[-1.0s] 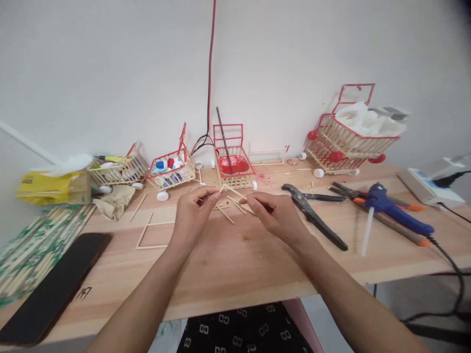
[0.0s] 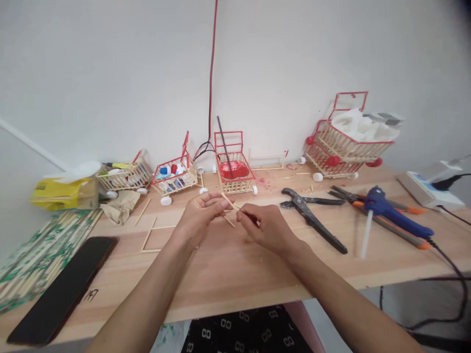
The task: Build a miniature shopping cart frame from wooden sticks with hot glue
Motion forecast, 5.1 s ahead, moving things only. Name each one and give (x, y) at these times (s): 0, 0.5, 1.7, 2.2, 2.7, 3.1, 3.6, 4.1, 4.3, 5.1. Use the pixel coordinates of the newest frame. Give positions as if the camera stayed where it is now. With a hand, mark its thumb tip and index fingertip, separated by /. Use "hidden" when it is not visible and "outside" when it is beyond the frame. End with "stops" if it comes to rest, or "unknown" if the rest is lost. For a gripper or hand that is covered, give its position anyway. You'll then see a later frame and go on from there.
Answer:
long wooden stick: (232, 204) (230, 207) (228, 228) (227, 224) (226, 224) (228, 224) (226, 223) (227, 224) (227, 226) (226, 231)
short wooden stick: (222, 195) (221, 195) (240, 200) (239, 200) (238, 200) (239, 200) (237, 199) stops
left hand: (229, 201)/(227, 196) (229, 202)/(228, 196) (235, 208)/(236, 207) (235, 205)/(235, 206) (235, 205)/(237, 206) (237, 205)/(238, 206) (234, 205)/(230, 207) stops
right hand: (240, 216)/(240, 224) (236, 219)/(241, 231) (249, 200)/(247, 202) (248, 202)/(246, 204) (247, 203)/(246, 206) (248, 201)/(248, 206) (246, 200)/(245, 206) (246, 202)/(245, 208) (247, 202)/(246, 208) (244, 204)/(240, 207)

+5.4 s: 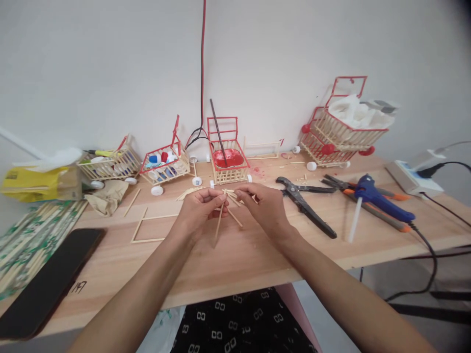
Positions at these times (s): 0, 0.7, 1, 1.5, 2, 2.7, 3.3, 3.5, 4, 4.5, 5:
left hand: (230, 196)/(227, 198) (230, 198)/(226, 200) (230, 197)/(225, 200) (229, 196)/(226, 188) (228, 194)/(226, 186) (229, 195)/(227, 187) (227, 193)/(219, 180) (227, 194)/(223, 186) (229, 196)/(226, 188) stops

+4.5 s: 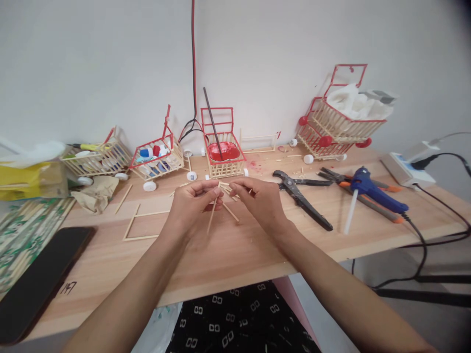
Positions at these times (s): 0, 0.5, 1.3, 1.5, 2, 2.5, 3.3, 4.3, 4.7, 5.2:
long wooden stick: (212, 211) (213, 212) (210, 215) (214, 213) (216, 215) (214, 215) (191, 207) (192, 210) (201, 206) (190, 209)
short wooden stick: (224, 184) (225, 184) (223, 186) (223, 184) (223, 186) (223, 186) hidden (180, 236) (183, 234) hidden
left hand: (223, 190)/(220, 183) (224, 189)/(221, 185) (220, 184)/(220, 190) (219, 183)/(222, 187) (223, 188)/(222, 183) (221, 189)/(221, 183) (212, 184)/(207, 178) (209, 184)/(206, 179) (211, 183)/(204, 177) (213, 186)/(206, 181)
right hand: (233, 186)/(227, 187) (232, 187)/(226, 186) (230, 189)/(224, 189) (232, 187)/(224, 186) (232, 188)/(225, 189) (227, 190)/(221, 183) (243, 199)/(242, 201) (360, 180)/(353, 177) (378, 188)/(380, 181) (359, 193)/(369, 184)

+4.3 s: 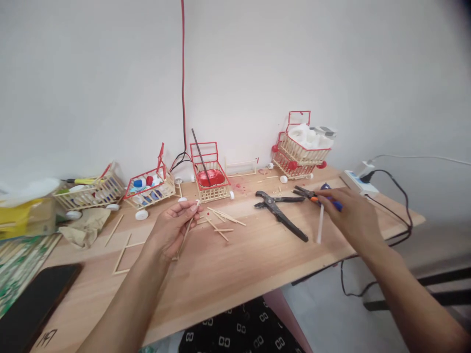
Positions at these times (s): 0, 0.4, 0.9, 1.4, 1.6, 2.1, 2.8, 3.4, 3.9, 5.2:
blue hot glue gun: (331, 197) (331, 197) (332, 199) (352, 183) (302, 193) (291, 199) (276, 207) (262, 230) (258, 229) (300, 198)
long wooden stick: (187, 231) (194, 228) (186, 231) (184, 232) (185, 231) (215, 226) (218, 241) stops
long wooden stick: (217, 229) (217, 229) (217, 229) (217, 229) (217, 229) (223, 238) (195, 231) (202, 250) (204, 251) (193, 244)
left hand: (201, 208)/(197, 204) (202, 207)/(196, 202) (204, 209)/(197, 206) (203, 210)/(199, 209) (206, 212)/(202, 210) (222, 228)/(223, 232) (216, 210)/(212, 215) (202, 209)/(199, 214) (202, 211)/(201, 216) (203, 207)/(198, 212)
right hand: (320, 196)/(316, 194) (338, 201)/(339, 195) (328, 206)/(334, 198) (341, 193)/(346, 194) (299, 201)/(294, 204) unknown

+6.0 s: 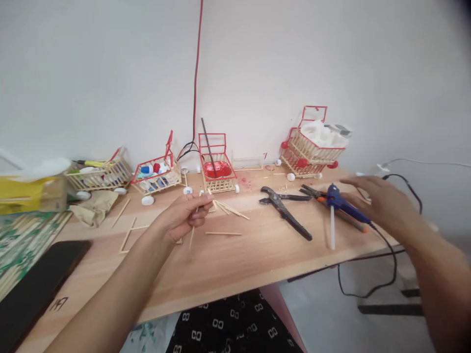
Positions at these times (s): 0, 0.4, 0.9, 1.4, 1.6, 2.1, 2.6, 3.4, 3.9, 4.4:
long wooden stick: (223, 233) (214, 229) (239, 200) hidden hidden hidden (234, 188) hidden hidden hidden
short wooden stick: hidden hidden (234, 198) (234, 195) (233, 193) (233, 187) (228, 190) (214, 193) (222, 189) (226, 187)
long wooden stick: (193, 227) (172, 221) (175, 222) (197, 230) (200, 228) (205, 229) (199, 209) (207, 213) (202, 207) (210, 210)
left hand: (218, 199)/(207, 207) (193, 189)/(184, 194) (195, 192)/(185, 199) (214, 200)/(207, 205) (216, 199)/(210, 205) (216, 216)/(225, 208) (211, 194)/(209, 202) (220, 201)/(218, 204) (211, 196)/(211, 193) (217, 200)/(218, 205)
right hand: (333, 195)/(330, 189) (219, 232)/(221, 231) (246, 203)/(246, 201) (217, 202)/(209, 202) (218, 202)/(212, 204) (234, 183)/(233, 186) (228, 190)/(231, 201) (213, 196)/(221, 201) (228, 189)/(227, 191) (234, 184)/(233, 190)

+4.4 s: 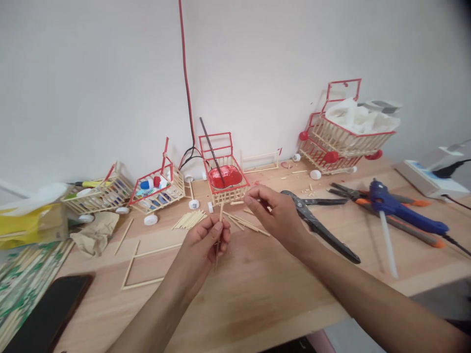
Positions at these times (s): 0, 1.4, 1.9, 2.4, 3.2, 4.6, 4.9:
right hand: (247, 200)/(246, 207) (242, 206)/(242, 210) (242, 207)/(243, 211) (242, 207)/(245, 215) (239, 210)/(239, 217) (240, 210)/(241, 222) (239, 210)/(241, 222)

